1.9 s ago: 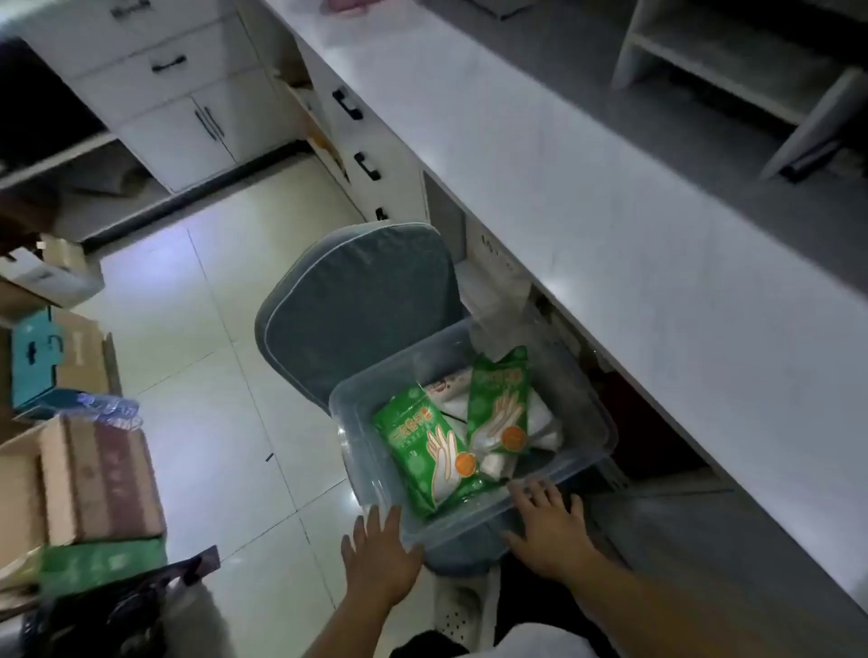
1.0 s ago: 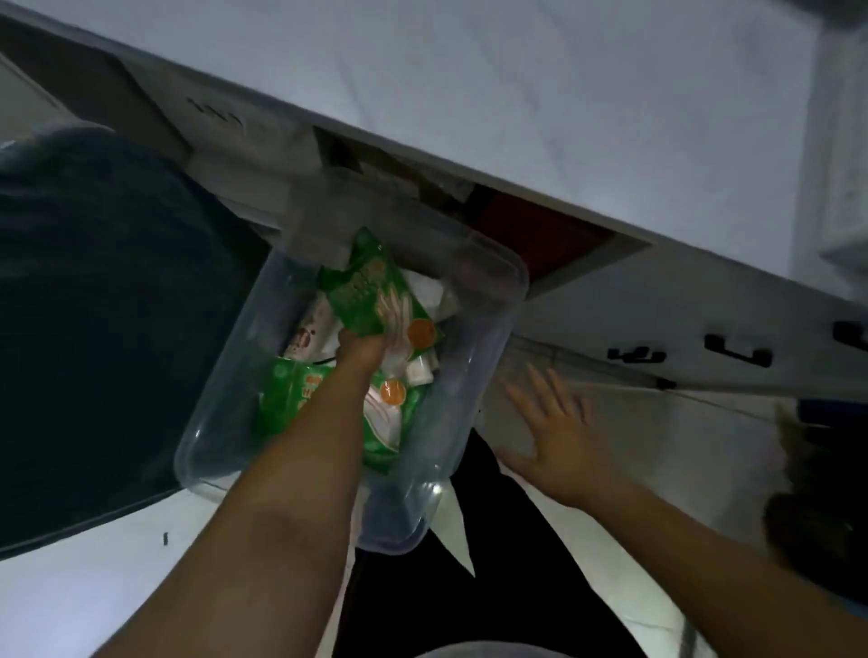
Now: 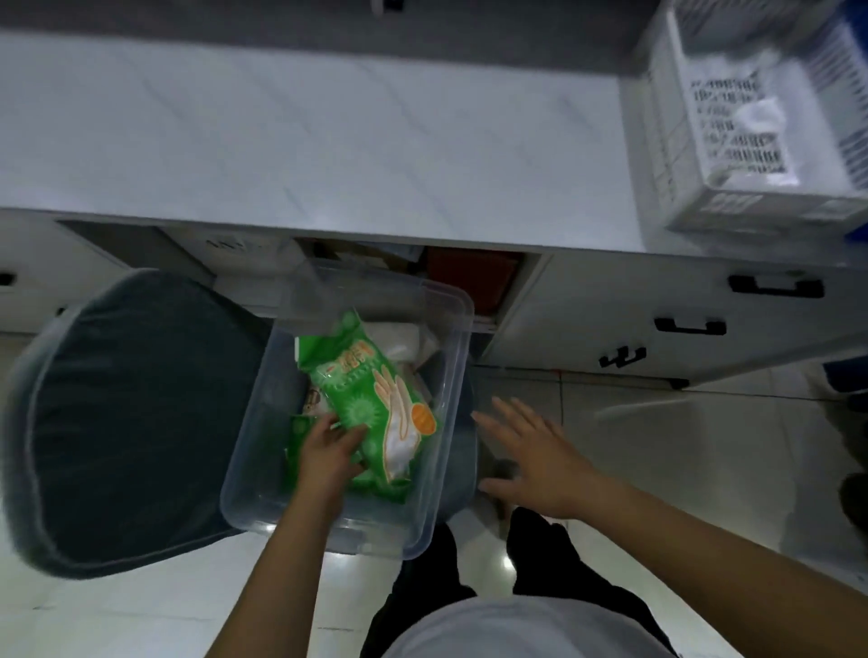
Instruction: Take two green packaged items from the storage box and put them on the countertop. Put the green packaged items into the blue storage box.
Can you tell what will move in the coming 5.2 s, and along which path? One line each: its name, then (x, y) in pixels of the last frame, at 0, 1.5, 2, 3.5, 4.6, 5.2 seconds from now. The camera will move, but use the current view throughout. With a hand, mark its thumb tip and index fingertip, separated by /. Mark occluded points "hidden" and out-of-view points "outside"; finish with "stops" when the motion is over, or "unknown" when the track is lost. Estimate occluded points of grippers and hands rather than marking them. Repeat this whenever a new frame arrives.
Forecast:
green disposable glove packet: (369, 397) (491, 159) (491, 159) (491, 159) hidden (513, 156)
green disposable glove packet: (355, 468) (355, 468) (355, 468) (396, 346) (495, 149) (522, 153)
left hand: (366, 429)/(356, 407) (474, 264)/(441, 204) (361, 551)/(307, 551) (353, 396)/(339, 349) (473, 145)/(453, 132) (503, 166)/(490, 144)
right hand: (477, 486)/(474, 411) (508, 265)/(509, 208) (428, 505)/(400, 460) (432, 354)/(426, 303) (497, 190)/(496, 133) (557, 184)/(553, 116)

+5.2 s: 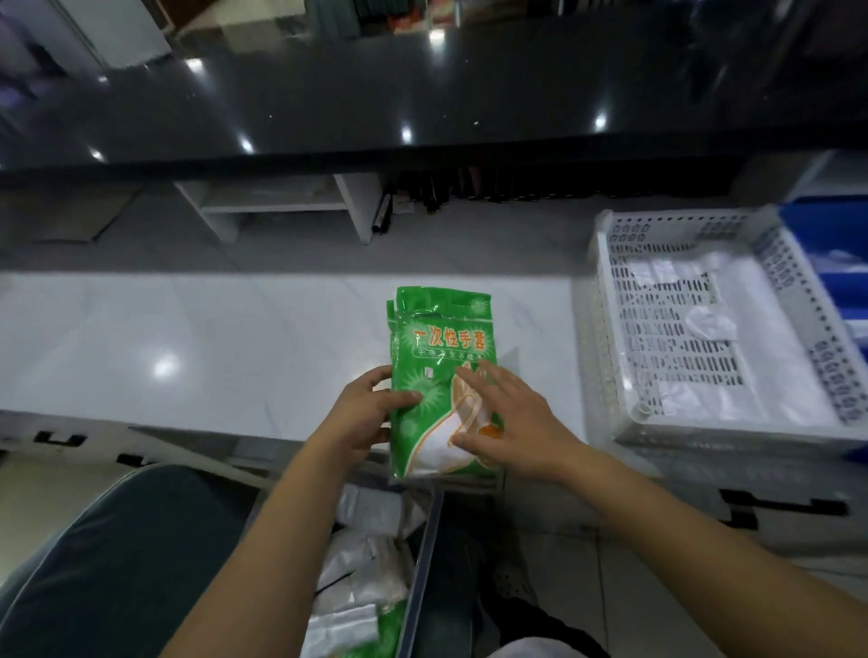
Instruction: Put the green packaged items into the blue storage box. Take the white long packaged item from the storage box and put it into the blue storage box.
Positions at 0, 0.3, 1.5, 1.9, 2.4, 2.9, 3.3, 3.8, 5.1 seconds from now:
green disposable glove packet: (437, 387) (455, 468) outside outside hidden hidden hidden hidden hidden
green disposable glove packet: (445, 384) (472, 438) (867, 406) outside outside (813, 267) (795, 263) (787, 251) hidden
left hand: (419, 404)/(415, 377) (417, 526)/(414, 473) outside outside (850, 300)/(817, 263) (843, 299)/(800, 267) (849, 298)/(808, 267) (846, 299)/(811, 268) outside
right hand: (453, 437)/(458, 363) (535, 520)/(547, 442) outside outside outside outside outside outside outside

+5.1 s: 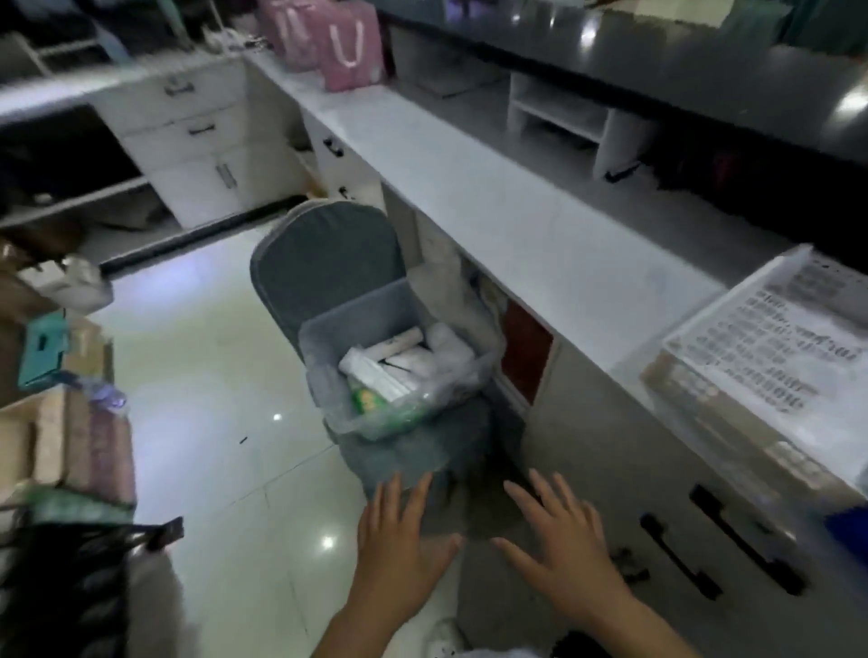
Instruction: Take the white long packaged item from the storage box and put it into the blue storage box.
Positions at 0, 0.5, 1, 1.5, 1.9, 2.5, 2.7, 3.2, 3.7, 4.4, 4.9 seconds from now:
banded bundle of white plastic bags: (450, 346) (450, 346) (450, 346) (450, 346) (450, 346) (447, 342) (427, 343) (377, 323) (360, 365) (366, 401) (341, 419)
banded bundle of white plastic bags: (376, 376) (376, 376) (376, 376) (376, 376) (376, 376) (376, 376) (376, 376) (376, 376) (376, 376) (372, 368) (387, 395)
left hand: (460, 530)/(426, 465) (388, 482)/(363, 438) (365, 378)/(359, 352) (388, 365)/(394, 356) (442, 340)/(442, 341) (439, 347)/(443, 344) (421, 346)/(429, 342) (359, 317)/(375, 310) (340, 356)/(361, 348) (353, 366)/(368, 362) (379, 378)/(394, 377)
right hand: (496, 534)/(506, 474) (433, 448)/(447, 414) (411, 384)/(419, 368) (406, 399)/(429, 388) (387, 387)/(411, 391) (386, 390)/(412, 381) (386, 387)/(413, 382) (395, 317)/(421, 324) (369, 364)/(380, 358) (367, 405)/(379, 402) (339, 426)/(350, 423)

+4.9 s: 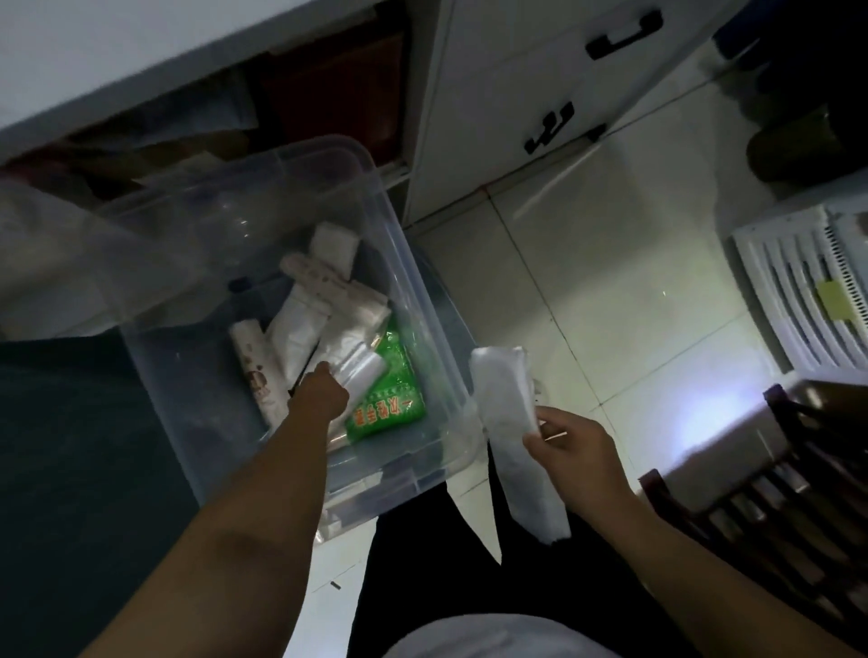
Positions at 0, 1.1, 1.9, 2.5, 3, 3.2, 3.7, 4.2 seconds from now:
banded bundle of white plastic bags: (517, 441) outside outside outside outside outside outside outside
banded bundle of white plastic bags: (350, 381) outside outside outside outside outside outside outside
left hand: (336, 394)/(327, 369) outside outside outside unknown
right hand: (528, 442)/(522, 424) outside outside outside outside outside outside outside

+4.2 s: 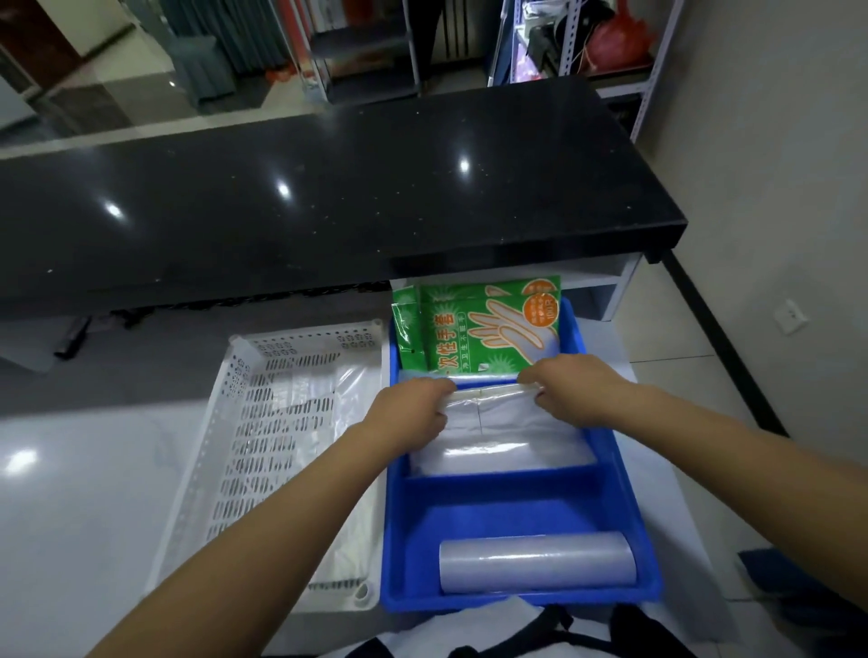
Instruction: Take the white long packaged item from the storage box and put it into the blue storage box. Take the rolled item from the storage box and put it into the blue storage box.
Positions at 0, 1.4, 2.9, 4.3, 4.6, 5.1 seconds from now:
left hand: (437, 407)/(449, 390) outside outside outside outside outside
right hand: (536, 389)/(522, 389) outside/(271, 606) outside outside outside outside

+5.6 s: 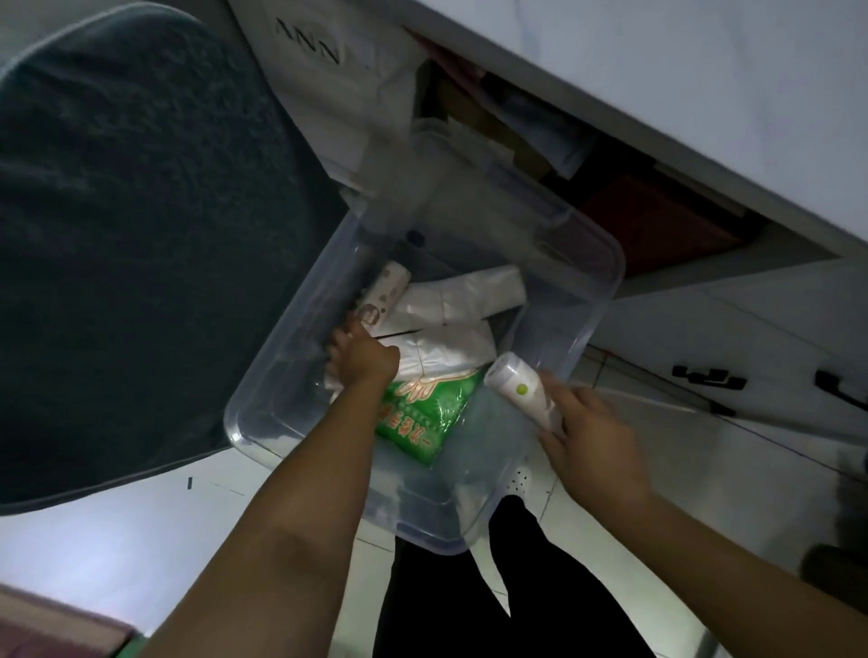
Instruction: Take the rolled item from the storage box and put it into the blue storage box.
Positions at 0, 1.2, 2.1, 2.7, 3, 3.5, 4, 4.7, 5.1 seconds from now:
white bag roll with green dot: (536, 400) (751, 460) outside outside outside outside hidden hidden hidden
bag roll with brown printed label: (372, 312) (575, 443) outside outside outside outside outside outside outside
left hand: (393, 353)/(348, 317) (611, 495)/(587, 452) outside outside outside outside outside outside outside
right hand: (539, 433)/(540, 371) (754, 492)/(786, 394) outside outside outside outside outside outside outside

